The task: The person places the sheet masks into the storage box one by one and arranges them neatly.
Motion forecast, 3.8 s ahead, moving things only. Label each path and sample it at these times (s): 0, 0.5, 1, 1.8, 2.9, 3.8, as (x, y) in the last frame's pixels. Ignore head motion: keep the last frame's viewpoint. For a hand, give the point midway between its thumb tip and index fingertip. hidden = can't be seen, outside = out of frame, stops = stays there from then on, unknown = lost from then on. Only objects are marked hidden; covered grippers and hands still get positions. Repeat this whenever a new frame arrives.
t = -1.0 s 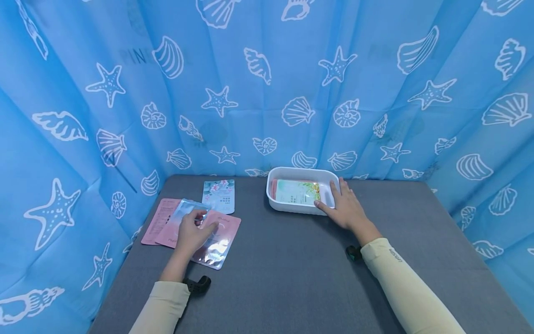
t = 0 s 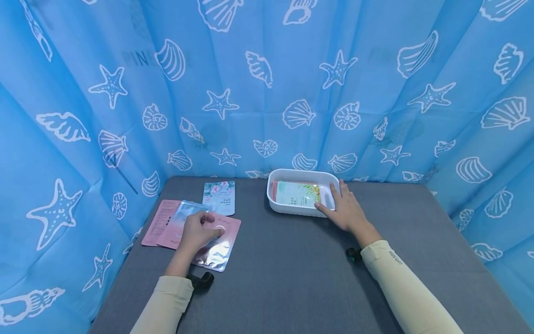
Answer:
pink and silver sheet mask packet: (217, 241) (218, 244) (220, 242) (226, 240) (243, 226) (263, 202)
left hand: (223, 224) (225, 227) (227, 224) (232, 221) (247, 209) (263, 189)

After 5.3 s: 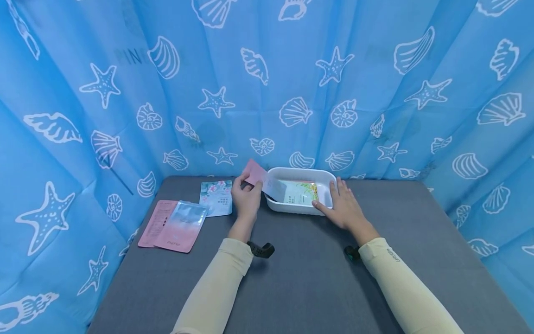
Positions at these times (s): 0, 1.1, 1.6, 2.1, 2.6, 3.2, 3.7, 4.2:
pink and silver sheet mask packet: (264, 181) (293, 192) stops
left hand: (260, 176) (271, 195) (269, 198) (246, 200) (215, 201) (187, 204) (192, 208) (194, 210)

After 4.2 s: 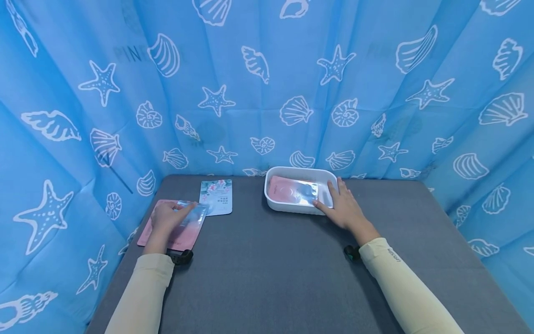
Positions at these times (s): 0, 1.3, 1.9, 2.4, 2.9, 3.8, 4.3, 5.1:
blue and pink gradient sheet mask packet: (184, 226) (182, 231) (186, 228) (192, 228) (197, 227) (209, 226) (219, 221) (240, 206)
left hand: (194, 209) (181, 208) (186, 212) (191, 212) (194, 211) (206, 209) (215, 205) (236, 192)

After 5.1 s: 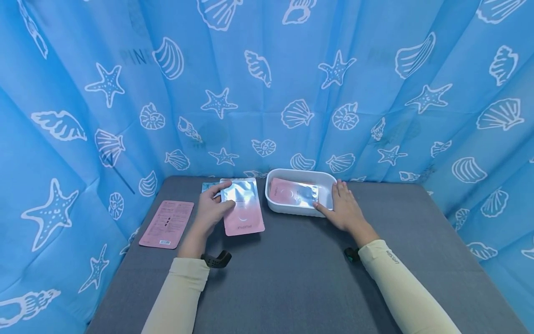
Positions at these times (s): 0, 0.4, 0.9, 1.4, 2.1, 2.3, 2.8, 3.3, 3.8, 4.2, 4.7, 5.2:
blue and pink gradient sheet mask packet: (242, 207) (251, 198) (255, 191) (267, 188) (276, 194) (277, 195) (285, 194) (294, 191) stops
left hand: (238, 193) (245, 186) (248, 182) (259, 185) (261, 194) (260, 192) (270, 195) (272, 196) (265, 198) (255, 199) (234, 202) (210, 204)

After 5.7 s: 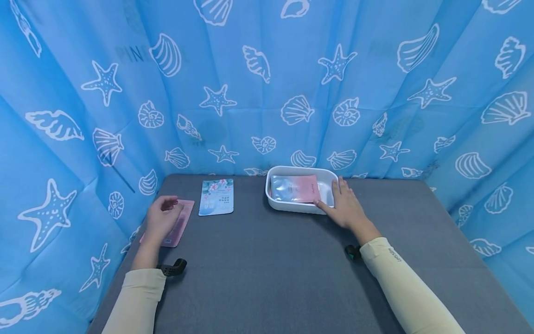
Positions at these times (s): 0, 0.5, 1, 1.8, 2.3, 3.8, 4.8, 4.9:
pink sheet mask packet with printed text: (172, 225) (172, 225) (171, 223) (172, 227) (175, 229) (211, 215) (252, 185) (254, 182)
left hand: (184, 201) (174, 205) (175, 208) (177, 213) (178, 214) (207, 202) (248, 175) (249, 174)

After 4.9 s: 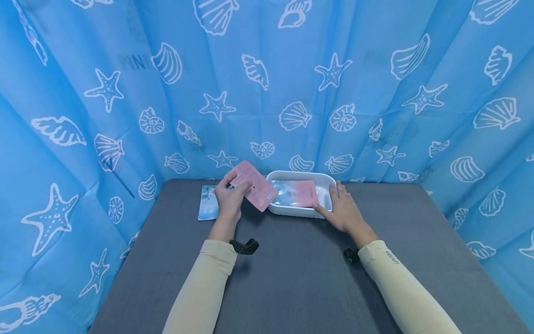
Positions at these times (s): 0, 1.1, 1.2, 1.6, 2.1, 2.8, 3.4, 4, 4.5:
pink sheet mask packet with printed text: (253, 186) (290, 192) stops
left hand: (248, 178) (268, 196) (267, 196) (273, 201) (276, 204) (280, 204) (248, 198) (211, 192) (213, 194)

